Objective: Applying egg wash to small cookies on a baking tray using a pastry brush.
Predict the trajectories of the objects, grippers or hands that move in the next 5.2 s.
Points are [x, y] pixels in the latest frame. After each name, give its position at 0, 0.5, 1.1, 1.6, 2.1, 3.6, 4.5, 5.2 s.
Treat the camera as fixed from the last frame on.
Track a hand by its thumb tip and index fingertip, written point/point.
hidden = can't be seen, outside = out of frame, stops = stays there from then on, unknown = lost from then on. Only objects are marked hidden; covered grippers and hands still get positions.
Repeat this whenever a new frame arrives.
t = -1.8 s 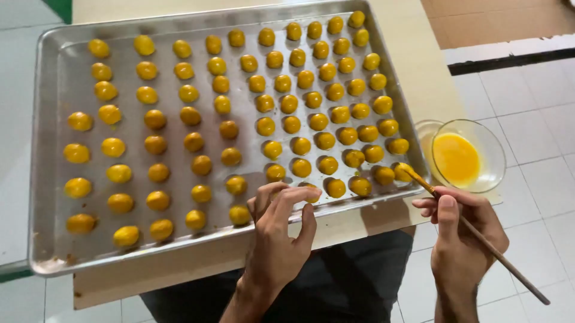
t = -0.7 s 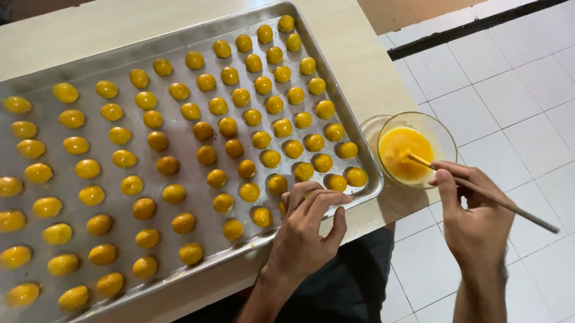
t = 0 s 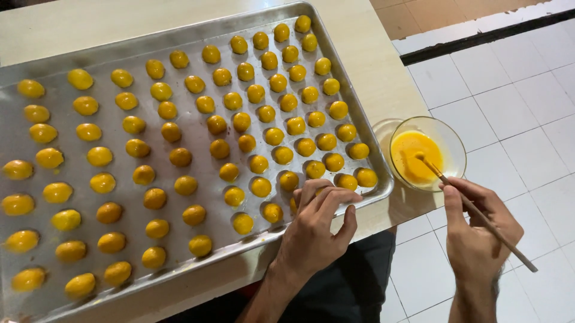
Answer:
wooden-handled pastry brush: [476, 212] [461, 216] [469, 223] [467, 222] [464, 225] [474, 232] [428, 235] [414, 236]
left hand: [350, 209]/[357, 200] [350, 208]/[358, 201] [349, 208]/[359, 201] [350, 208]/[357, 201] [350, 207]/[358, 200] [350, 212]/[356, 206] [276, 252]/[283, 250] [212, 274]/[211, 259]
right hand: [448, 185]/[453, 179] [444, 192]/[450, 178] [447, 192]/[452, 186] [443, 192]/[444, 181] [430, 191]/[441, 183] [440, 192]/[445, 182] [398, 202]/[402, 200] [385, 203]/[391, 199]

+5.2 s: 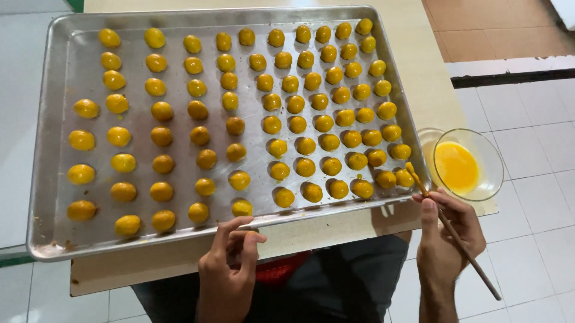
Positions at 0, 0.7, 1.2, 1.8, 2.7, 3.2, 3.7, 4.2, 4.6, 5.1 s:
wooden-handled pastry brush: [452, 231] [490, 236] [526, 227] [529, 229] [535, 216] [543, 172] [553, 198] [550, 190] [495, 146] [460, 133]
metal baking tray of cookies: [225, 128] [225, 128] [225, 128] [225, 128] [222, 131] [224, 130] [233, 116] stops
left hand: [253, 235]/[253, 221] [320, 214]/[326, 207] [359, 209]/[366, 203] [375, 224]/[374, 212] [367, 214]/[372, 202] [366, 214]/[371, 204] [347, 234]/[351, 228] [360, 240]/[358, 229] [383, 231]/[372, 222] [389, 217]/[381, 212]
right hand: [427, 198]/[434, 195] [466, 196]/[471, 194] [499, 189]/[494, 196] [501, 191]/[492, 200] [501, 185]/[496, 191] [508, 146]/[503, 156] [523, 164]/[514, 170] [514, 159]/[509, 161] [454, 124]/[450, 129] [422, 120]/[419, 123]

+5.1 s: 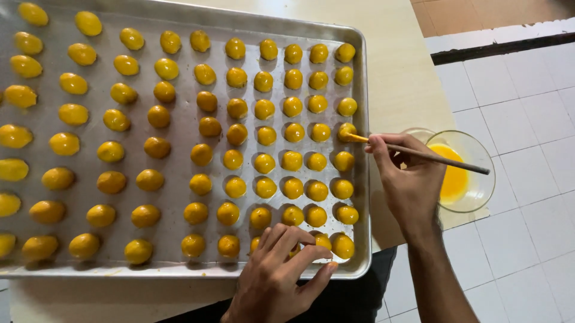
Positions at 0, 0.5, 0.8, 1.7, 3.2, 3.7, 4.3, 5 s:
wooden-handled pastry brush: [415, 153] [422, 126] [423, 128] [422, 142] [415, 104] [403, 117] [403, 128] [464, 172]
right hand: [372, 137]/[370, 140] [379, 113]/[376, 123] [376, 115]/[372, 122] [379, 131]/[377, 136] [370, 101]/[369, 116] [355, 116]/[355, 123] [359, 125]/[358, 131] [411, 155]/[411, 150]

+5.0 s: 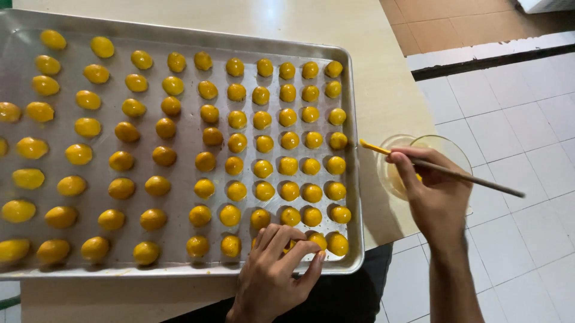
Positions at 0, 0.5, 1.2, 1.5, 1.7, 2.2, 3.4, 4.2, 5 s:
wooden-handled pastry brush: [440, 169] [487, 202] [490, 218] [480, 226] [481, 229] [479, 231] [467, 193] [480, 234] [488, 232]
left hand: [321, 250]/[314, 253] [323, 249]/[316, 252] [321, 247]/[315, 250] [319, 247]/[315, 250] [320, 248]/[315, 250] [322, 249]/[315, 251] [322, 248]/[317, 253] [338, 274]/[323, 268] [337, 280]/[323, 272]
right hand: [394, 155]/[394, 152] [442, 180]/[444, 183] [451, 198]/[455, 184] [447, 202]/[448, 191] [453, 203]/[456, 193] [455, 201]/[459, 193] [468, 195]/[459, 190] [460, 200]/[459, 194] [461, 198]/[458, 193]

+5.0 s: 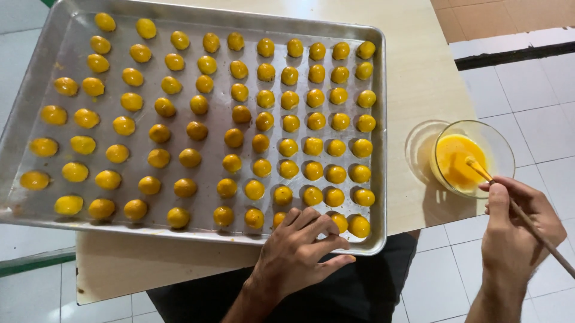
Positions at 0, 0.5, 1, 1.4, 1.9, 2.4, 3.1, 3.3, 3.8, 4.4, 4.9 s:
wooden-handled pastry brush: [527, 221] [536, 231] [530, 228] [525, 220] [527, 225] [534, 226] [514, 223] [470, 208] [400, 198] [393, 193] [395, 194]
metal baking tray of cookies: [188, 130] [188, 130] [188, 130] [188, 131] [177, 136] [174, 134] stops
left hand: [356, 256]/[342, 246] [356, 256]/[343, 248] [353, 257]/[346, 249] [345, 246]/[342, 248] [306, 295]/[303, 291] [294, 299]/[295, 296] [361, 297]/[344, 289] [354, 291]/[342, 287] [334, 244]/[332, 225] [317, 168]/[326, 159] [311, 157]/[320, 153]
right hand: [499, 183]/[496, 178] [508, 189]/[503, 185] [499, 187]/[497, 187] [495, 184]/[490, 182] [498, 190]/[494, 188] [498, 186]/[497, 186] [484, 184]/[481, 182] [435, 175]/[434, 174] [358, 179]/[358, 173] [353, 178]/[352, 173] [354, 179]/[353, 176]

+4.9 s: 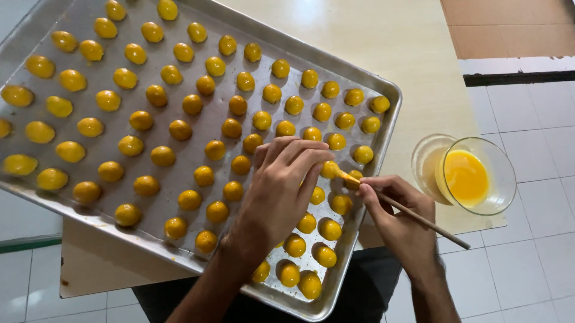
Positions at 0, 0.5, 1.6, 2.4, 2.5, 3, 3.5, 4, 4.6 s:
wooden-handled pastry brush: [401, 207] [398, 211] [409, 196] [406, 207] [402, 208] [399, 227] [418, 237] [422, 242] [426, 248]
left hand: [324, 164]/[333, 160] [315, 159]/[325, 159] [313, 161]/[322, 156] [312, 161]/[322, 157] [312, 162]/[322, 157] [311, 163]/[321, 158] [312, 163]/[320, 159] [298, 155]/[305, 147] [361, 208]/[365, 208]
right hand: [360, 189]/[359, 185] [354, 193]/[353, 189] [365, 175]/[364, 173] [360, 192]/[357, 184] [356, 193]/[351, 183] [349, 216]/[346, 207] [367, 224]/[363, 217] [371, 225]/[368, 215] [387, 221]/[389, 216]

